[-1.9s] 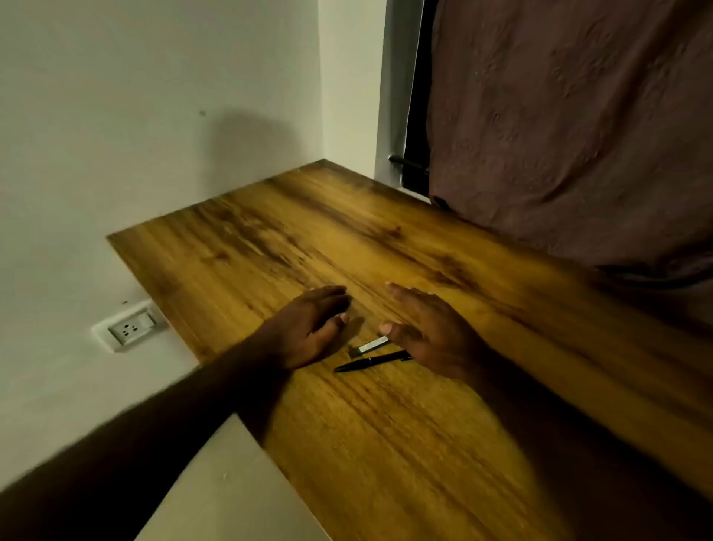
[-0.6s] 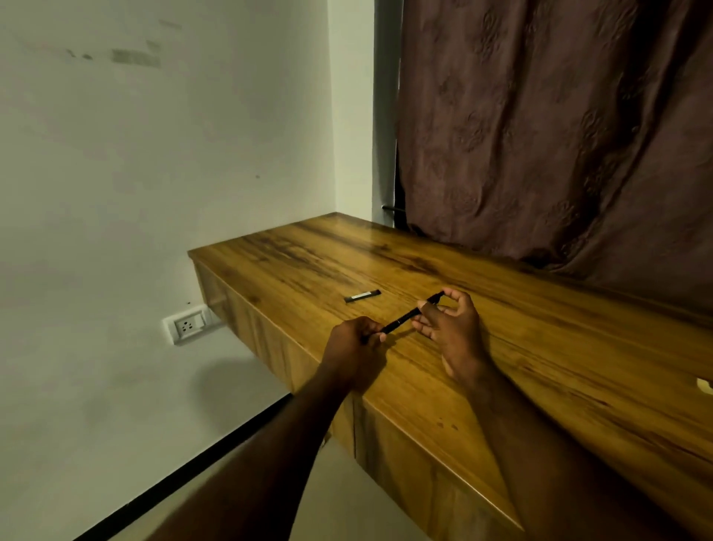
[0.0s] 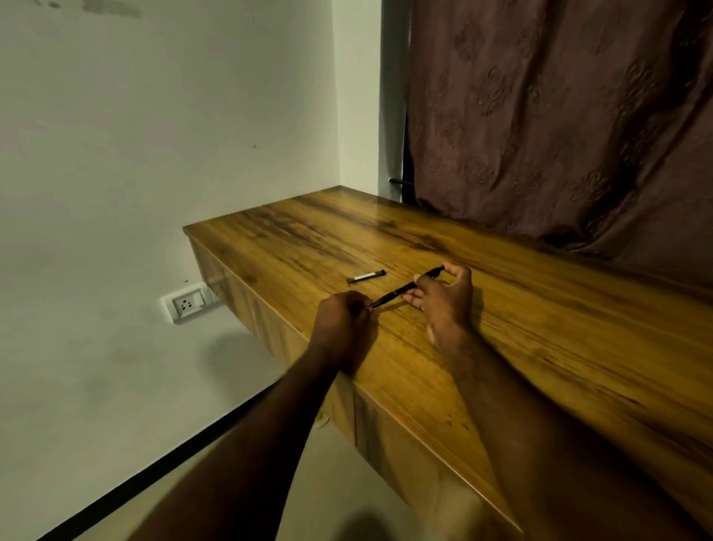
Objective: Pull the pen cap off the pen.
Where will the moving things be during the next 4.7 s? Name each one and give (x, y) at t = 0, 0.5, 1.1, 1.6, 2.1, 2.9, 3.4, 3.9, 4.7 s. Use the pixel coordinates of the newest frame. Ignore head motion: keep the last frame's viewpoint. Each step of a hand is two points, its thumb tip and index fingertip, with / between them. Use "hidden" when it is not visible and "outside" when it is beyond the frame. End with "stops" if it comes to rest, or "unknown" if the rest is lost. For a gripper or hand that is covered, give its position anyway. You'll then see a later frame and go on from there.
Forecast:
black pen body: (405, 289) (415, 284) (421, 281) (424, 282) (418, 281) (373, 288) (376, 292) (378, 296) (385, 292)
small black pen cap: (440, 269) (450, 269) (457, 268) (461, 268) (455, 268) (406, 281) (435, 287) (443, 293) (443, 293)
tiny pale eraser plug: hidden hidden hidden hidden hidden hidden (404, 288) (409, 294) (424, 287)
left hand: (371, 310)/(373, 309) (362, 310)/(367, 309) (368, 305)/(367, 309) (365, 312)/(367, 303) (373, 313)/(363, 290) (376, 290)/(379, 272) (385, 292)/(381, 293) stops
right hand: (415, 277)/(442, 264) (427, 276)/(451, 265) (431, 274)/(456, 263) (434, 275)/(461, 263) (430, 274)/(456, 262) (406, 279)/(405, 281) (438, 285)/(434, 287) (445, 290)/(447, 285) (428, 286)/(426, 289)

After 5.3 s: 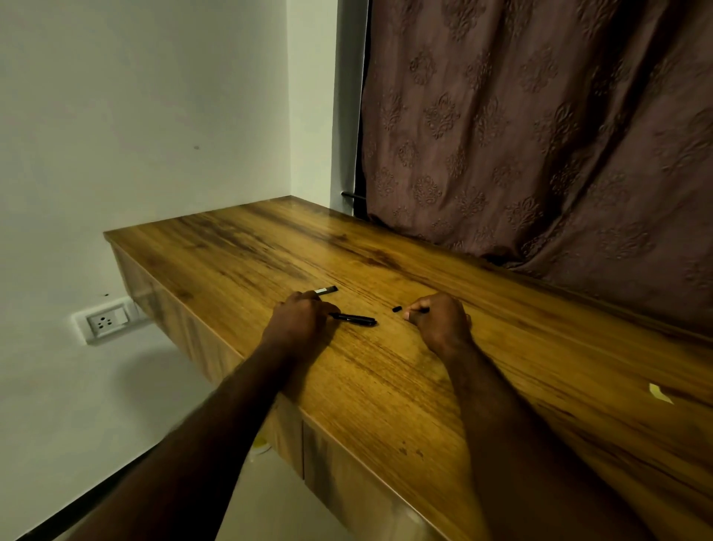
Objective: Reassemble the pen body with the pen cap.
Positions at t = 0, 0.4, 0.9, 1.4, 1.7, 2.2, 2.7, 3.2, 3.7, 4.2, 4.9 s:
black pen body: (339, 317) (340, 319) (337, 316) (335, 315) (366, 332) stops
clear lead refill case with white label: (322, 291) (322, 291) (318, 290) (307, 272) (359, 306) (364, 325) (364, 332) (363, 334) (367, 334) (384, 331) (388, 331)
small black refill case lid: (334, 288) (334, 288) (334, 288) (321, 263) (374, 297) (375, 319) (378, 323) (425, 326) hidden hidden hidden
left hand: (335, 319)/(341, 314) (334, 320)/(340, 312) (317, 297)/(303, 282) (302, 275)/(298, 279) (346, 312)/(343, 311) (347, 322)/(347, 321) (373, 329)/(357, 331) (370, 327)/(362, 334) (371, 341)/(372, 331) (366, 338)/(370, 329) (365, 335)/(371, 327)
right hand: (404, 310)/(405, 312) (415, 301)/(417, 297) (354, 319)/(351, 308) (356, 316)/(357, 306) (382, 296)/(380, 312) (380, 312)/(379, 318) (380, 314)/(378, 325) (423, 327)/(418, 328) (387, 319)/(380, 340) (387, 322)/(388, 336) (385, 317)/(385, 338)

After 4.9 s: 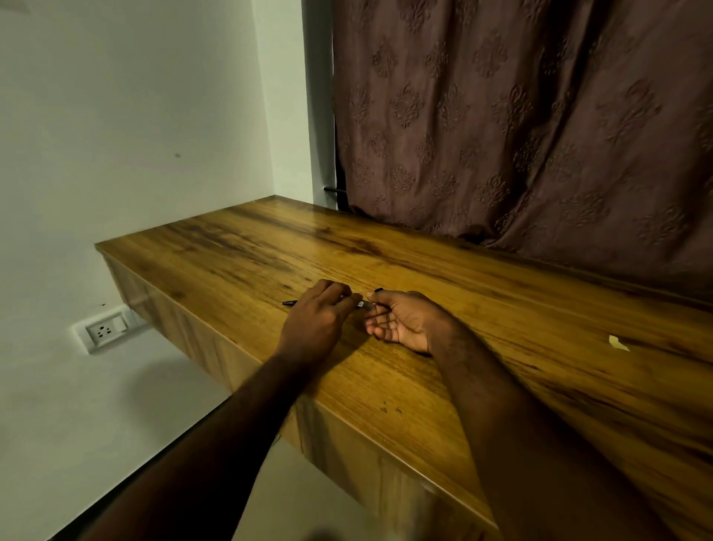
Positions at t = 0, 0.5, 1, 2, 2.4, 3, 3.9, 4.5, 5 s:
clear lead refill case with white label: (360, 303) (361, 303) (351, 298) (337, 292) (319, 285) (322, 273) (341, 288) stops
thin pencil lead: hidden hidden (377, 299) (395, 295) (404, 293) (405, 291) hidden hidden hidden
left hand: (345, 313)/(352, 306) (345, 312)/(354, 302) (361, 314)/(355, 300) (336, 300)/(334, 295) (320, 289)/(318, 282) (323, 279)/(321, 272) (346, 297)/(337, 291) (343, 297)/(337, 287) (339, 297)/(337, 289)
right hand: (364, 297)/(365, 315) (366, 297)/(366, 316) (372, 291)/(363, 300) (391, 278)/(390, 280) (403, 273)/(402, 276) (405, 277)/(404, 276) (403, 284)/(402, 290) (394, 295)/(399, 304) (414, 290)/(410, 292)

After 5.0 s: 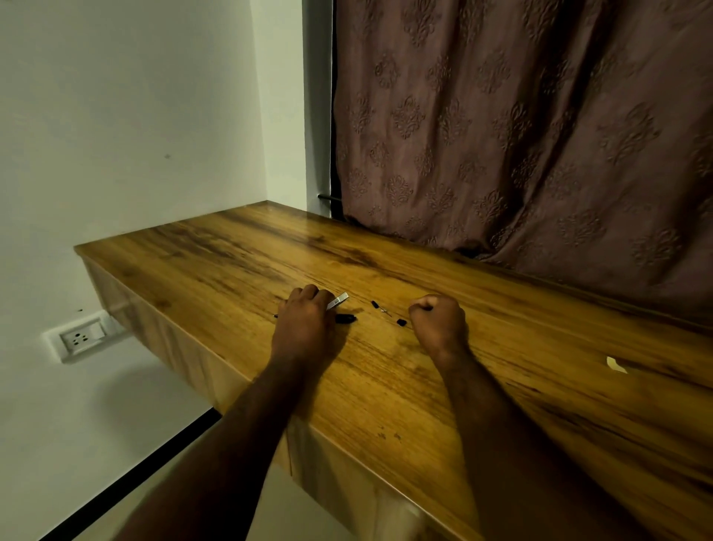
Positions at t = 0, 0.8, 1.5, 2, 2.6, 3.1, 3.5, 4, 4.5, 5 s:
black pen body: (341, 318) (341, 318) (341, 318) (341, 318) (341, 318) (335, 313) (333, 312) (335, 305) (353, 298) (350, 299)
clear lead refill case with white label: (335, 301) (351, 307) (354, 309) (352, 301) (305, 296) (295, 296) stops
small black refill case lid: (401, 322) (370, 307) (366, 309) (361, 300) (315, 296) hidden hidden hidden (316, 294) (316, 294)
left hand: (335, 312)/(332, 303) (351, 319)/(349, 309) (352, 322)/(351, 309) (346, 313)/(345, 300) (297, 295)/(294, 280) (337, 320)/(338, 309) (335, 319)/(334, 312) (345, 310)/(333, 311) (343, 305)/(346, 290) (349, 308)/(343, 304)
right hand: (411, 305)/(407, 307) (375, 305)/(373, 299) (367, 308)/(371, 300) (366, 303)/(372, 299) (363, 304)/(361, 305) (418, 301)/(418, 307) (376, 311)/(387, 312) (398, 303)/(399, 309) (391, 293)/(388, 292) (386, 298)/(383, 297)

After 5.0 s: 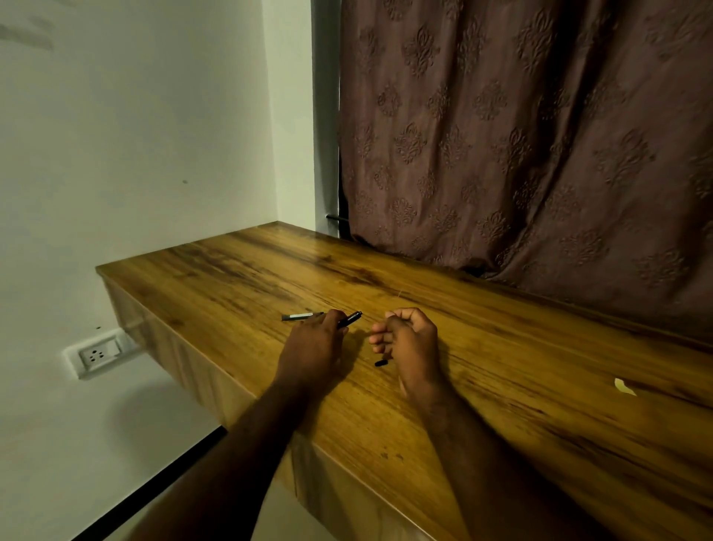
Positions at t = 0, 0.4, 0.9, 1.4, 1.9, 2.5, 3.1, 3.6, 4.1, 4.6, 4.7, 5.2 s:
black pen body: (345, 321) (340, 322) (355, 323) (356, 323) (357, 325) (356, 325) (350, 323) (339, 323) (327, 315) (332, 323) (331, 324) (338, 328)
thin pencil lead: (378, 332) (372, 321) (378, 318) (377, 317) (373, 319) hidden hidden hidden hidden hidden hidden hidden
right hand: (389, 317)/(386, 316) (377, 326)/(372, 327) (383, 313)/(382, 311) (383, 315)/(381, 312) (377, 316)/(374, 315) (374, 316)/(370, 317) (369, 316)/(364, 314) (372, 311)/(364, 305) (370, 306)/(361, 295) (388, 329)/(386, 321) (391, 329)/(386, 329) (392, 330)/(389, 329)

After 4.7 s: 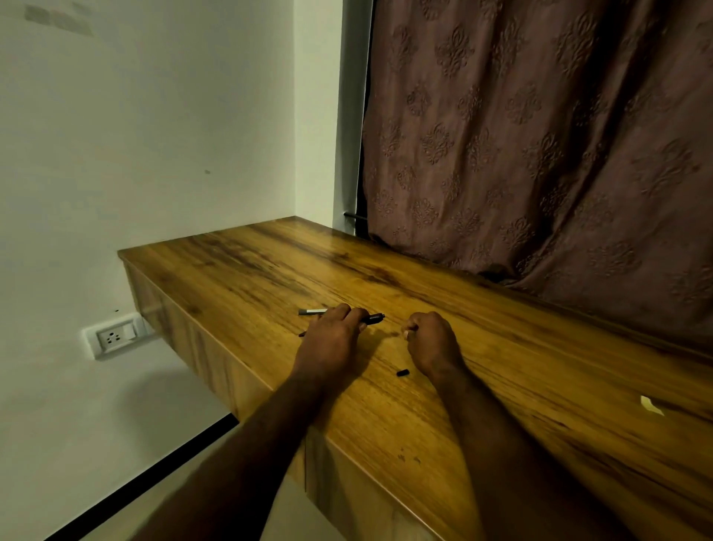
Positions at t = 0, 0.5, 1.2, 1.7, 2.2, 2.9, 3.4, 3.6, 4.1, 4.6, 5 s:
black pen body: (364, 321) (366, 323) (373, 326) (374, 326) (377, 330) (377, 330) (359, 323) (361, 323) (373, 329) stops
small black pen cap: (402, 373) (402, 373) (402, 373) (402, 373) (402, 373) (402, 373) (401, 360) (401, 355) (420, 319) (403, 317) (400, 320)
tiny pale eraser plug: (404, 332) (406, 334) (401, 319) (393, 322) (393, 322) (390, 321) (378, 309) (379, 309) (393, 319) hidden hidden
left hand: (364, 328)/(368, 316) (365, 330)/(369, 319) (370, 332)/(375, 320) (373, 334)/(375, 318) (386, 336)/(385, 316) (385, 335)/(386, 314) (358, 325)/(358, 318) (359, 326)/(359, 317) (368, 331)/(375, 315) (370, 333)/(378, 322) (370, 332)/(378, 321)
right hand: (409, 331)/(403, 330) (410, 332)/(406, 330) (399, 320)/(400, 311) (393, 321)/(390, 319) (394, 321)/(389, 321) (390, 315)/(387, 325) (392, 377)/(387, 369) (395, 359)/(393, 355) (424, 319)/(412, 314) (408, 315)/(402, 312) (404, 318)/(397, 316)

